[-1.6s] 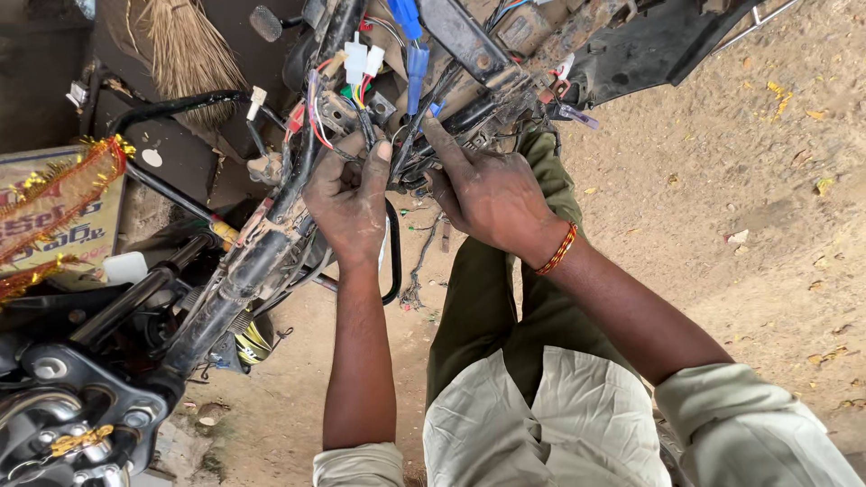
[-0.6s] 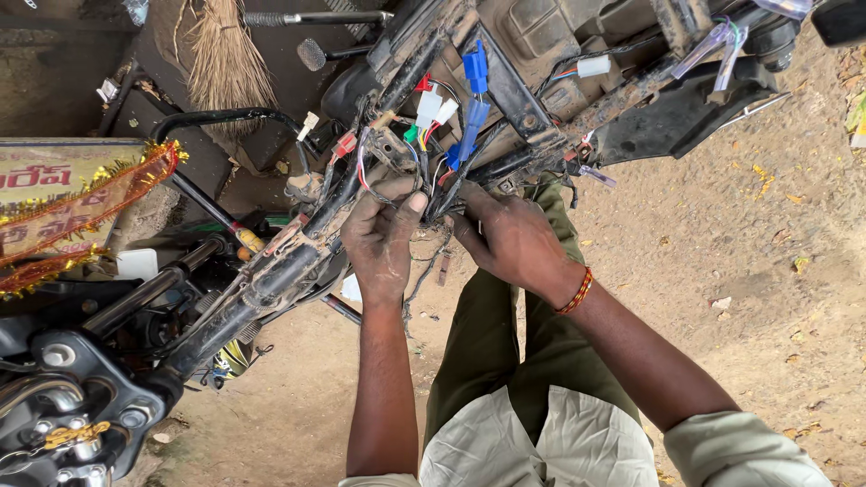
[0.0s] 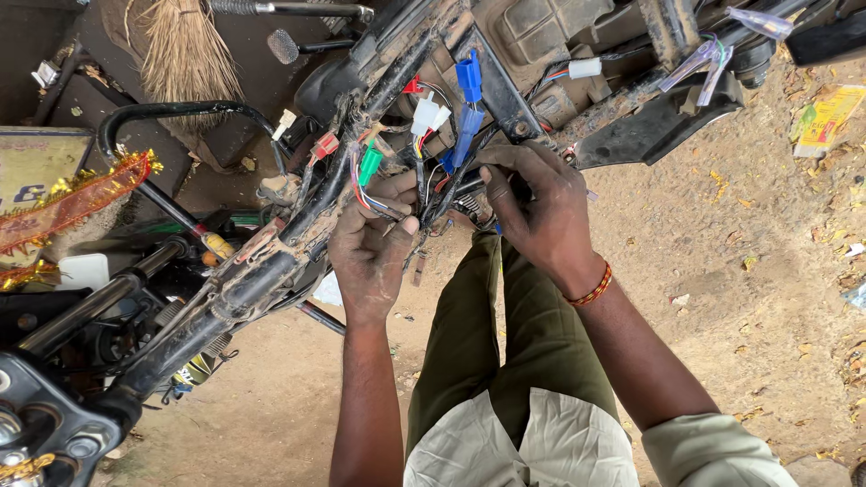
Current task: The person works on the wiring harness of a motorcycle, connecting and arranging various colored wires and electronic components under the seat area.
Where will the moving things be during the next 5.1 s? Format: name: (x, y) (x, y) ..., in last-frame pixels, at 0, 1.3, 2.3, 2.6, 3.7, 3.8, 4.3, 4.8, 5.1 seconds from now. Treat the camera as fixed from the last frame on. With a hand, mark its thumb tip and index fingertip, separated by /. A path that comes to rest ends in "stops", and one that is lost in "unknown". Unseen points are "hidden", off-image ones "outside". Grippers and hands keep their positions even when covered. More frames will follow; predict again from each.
black wiring harness with colored connectors: (430, 189) (434, 179) (476, 219) (480, 329) (419, 345) (415, 337) (407, 322) (553, 359) (508, 362)
left hand: (414, 219)/(403, 208) (429, 223)/(430, 189) (462, 339)/(452, 261) (416, 370)/(404, 337) outside outside outside outside outside
right hand: (487, 169)/(486, 155) (462, 185)/(427, 148) (454, 268)/(437, 257) (523, 280)/(489, 261) (389, 147)/(373, 92) (389, 154)/(375, 121) (394, 205)/(403, 154) (519, 228)/(508, 208) (417, 225)/(430, 212)

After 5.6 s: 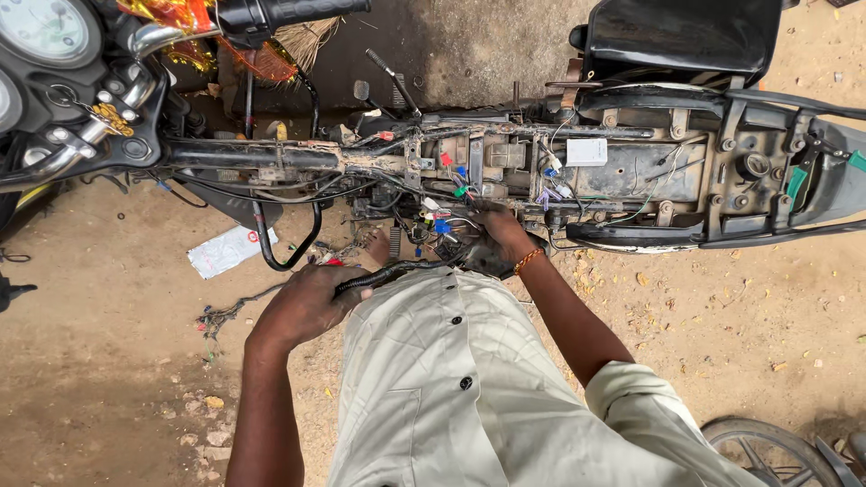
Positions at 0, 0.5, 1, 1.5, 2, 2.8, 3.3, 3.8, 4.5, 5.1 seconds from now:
black wiring harness with colored connectors: (433, 260) (424, 233) (394, 243) (396, 230) (414, 231) (427, 209) (436, 199) (430, 202) (437, 199) (424, 205)
left hand: (370, 294)/(365, 283) (370, 261)/(369, 238) (322, 246)/(330, 235) (307, 241)/(305, 235) (347, 250)/(343, 243) (450, 176)/(442, 184) (437, 174)/(436, 182) (434, 173)/(440, 181) (438, 172)/(442, 180) (408, 198)/(407, 197)
right hand: (471, 215)/(466, 212) (463, 187)/(465, 190) (461, 188)/(472, 172) (458, 171)/(462, 170) (464, 182)/(463, 182) (448, 189)/(444, 195) (444, 195)/(440, 203) (435, 197)/(445, 197) (434, 203)/(436, 216) (442, 207)/(445, 226)

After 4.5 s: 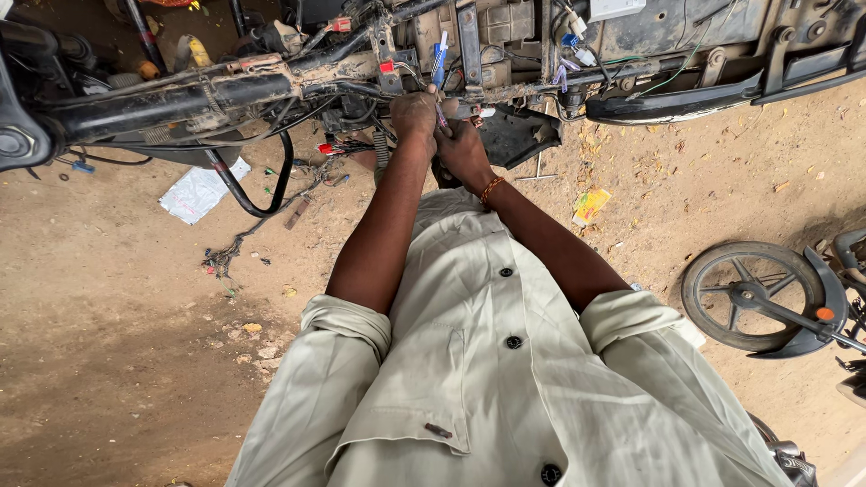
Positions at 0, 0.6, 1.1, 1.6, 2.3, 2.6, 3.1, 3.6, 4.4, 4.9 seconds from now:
black wiring harness with colored connectors: (438, 122) (424, 136) (428, 135) (432, 132) (407, 130) (414, 142) (406, 150) (446, 156) (454, 156) (446, 152)
left hand: (430, 83)/(438, 92) (402, 128)/(399, 123) (434, 162)/(424, 122) (437, 154)/(405, 128) (389, 175)/(384, 172) (391, 181)/(388, 173) (384, 202)/(371, 199) (404, 224)/(378, 231) (417, 230)/(400, 211) (409, 216)/(393, 202)
right hand: (436, 130)/(441, 145) (450, 139)/(458, 163) (441, 137)/(456, 162) (436, 104)/(441, 115) (432, 94)/(436, 93) (433, 101)/(438, 100) (438, 83)/(444, 92) (480, 56)/(477, 75) (457, 67)/(454, 81) (474, 112)/(478, 110)

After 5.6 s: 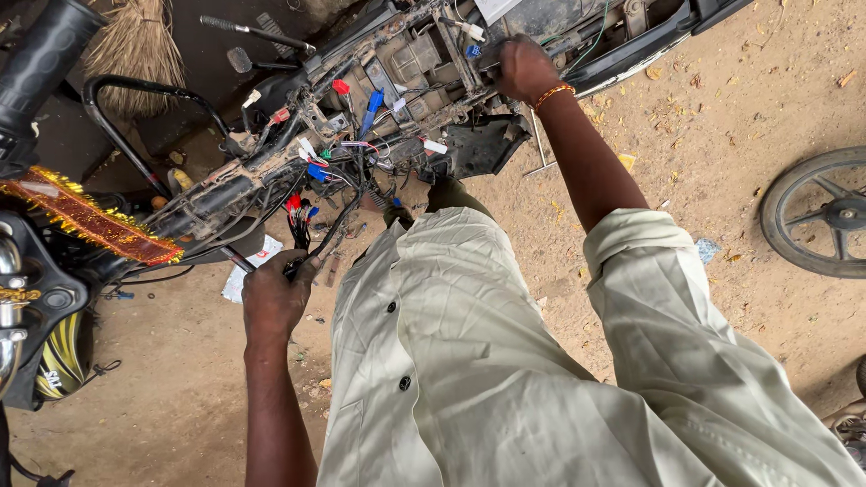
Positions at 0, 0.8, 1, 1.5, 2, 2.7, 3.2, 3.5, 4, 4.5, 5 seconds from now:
black wiring harness with colored connectors: (352, 196) (299, 229) (291, 222) (275, 211) (276, 224) (265, 224) (266, 220) (264, 225) (271, 226) (274, 227) (257, 236)
left hand: (316, 261)/(302, 256) (234, 327)/(221, 324) (213, 327)/(203, 323) (199, 324)/(191, 317) (198, 325)/(187, 316) (218, 319)/(212, 312) (219, 319)/(211, 312) (210, 327)/(204, 320) (213, 344)/(208, 338) (206, 348)/(200, 344) (156, 380)/(146, 375)
right hand: (487, 74)/(494, 66) (392, 154)/(379, 122) (379, 152)/(370, 139) (361, 149)/(357, 127) (372, 118)/(372, 116) (329, 86)/(339, 79) (330, 107)/(316, 86) (333, 120)/(339, 110) (379, 146)/(388, 131) (397, 167)/(412, 157) (378, 169)/(378, 173)

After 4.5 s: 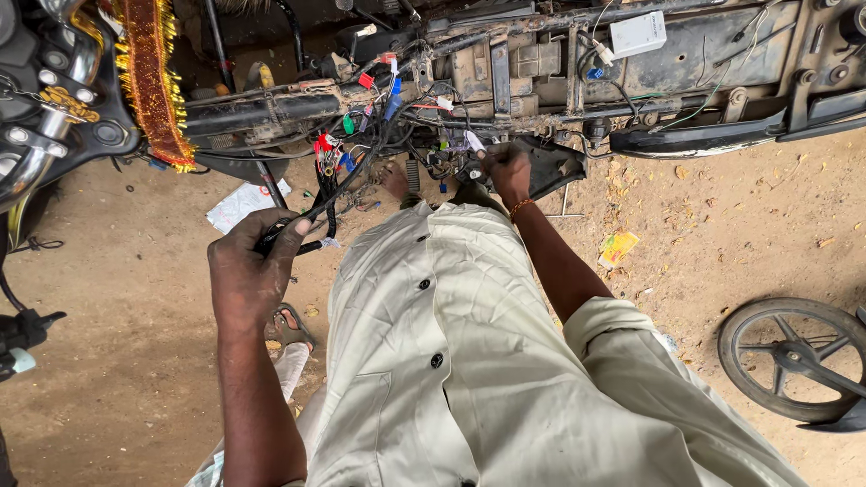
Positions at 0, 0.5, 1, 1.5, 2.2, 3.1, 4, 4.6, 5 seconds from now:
black wiring harness with colored connectors: (372, 149) (361, 148) (395, 145) (391, 128) (396, 127) (436, 140) outside (700, 138) (705, 90)
left hand: (304, 222)/(292, 219) (272, 225)/(259, 217) (313, 212)/(299, 197) (327, 196)/(318, 188) (335, 194)/(328, 190) (305, 198)/(307, 181) outside (676, 197)/(668, 144) (561, 157)/(566, 130)
right hand: (480, 152)/(494, 150) (463, 146)/(458, 151) (439, 111)/(445, 92) (468, 92)/(476, 99) (478, 100)/(482, 93) (594, 126)/(598, 140) outside (756, 120)/(732, 103) (848, 63)/(852, 41)

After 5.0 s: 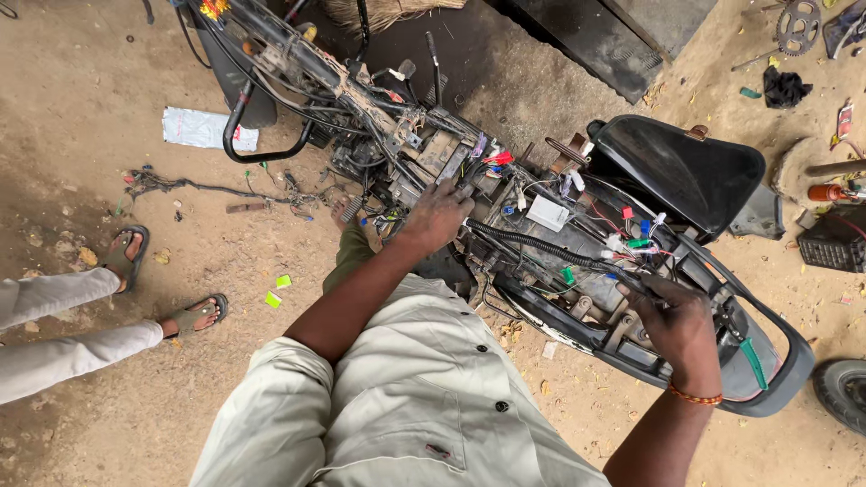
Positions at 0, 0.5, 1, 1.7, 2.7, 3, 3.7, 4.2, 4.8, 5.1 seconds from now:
black wiring harness with colored connectors: (555, 249) (541, 259) (559, 213) (545, 202) (668, 239) (685, 216) (535, 258) (521, 259) (497, 230) (492, 217)
left hand: (448, 220)/(466, 206) (465, 215)/(468, 188) (493, 197)/(502, 176) (440, 126)/(428, 109) unknown
right hand: (629, 294)/(640, 284) (544, 251)/(544, 243) (538, 217)/(539, 210) (563, 174)/(569, 168) outside outside (580, 307)/(601, 278) (471, 179)/(465, 188) (450, 196)/(451, 191) (440, 206)/(449, 186)

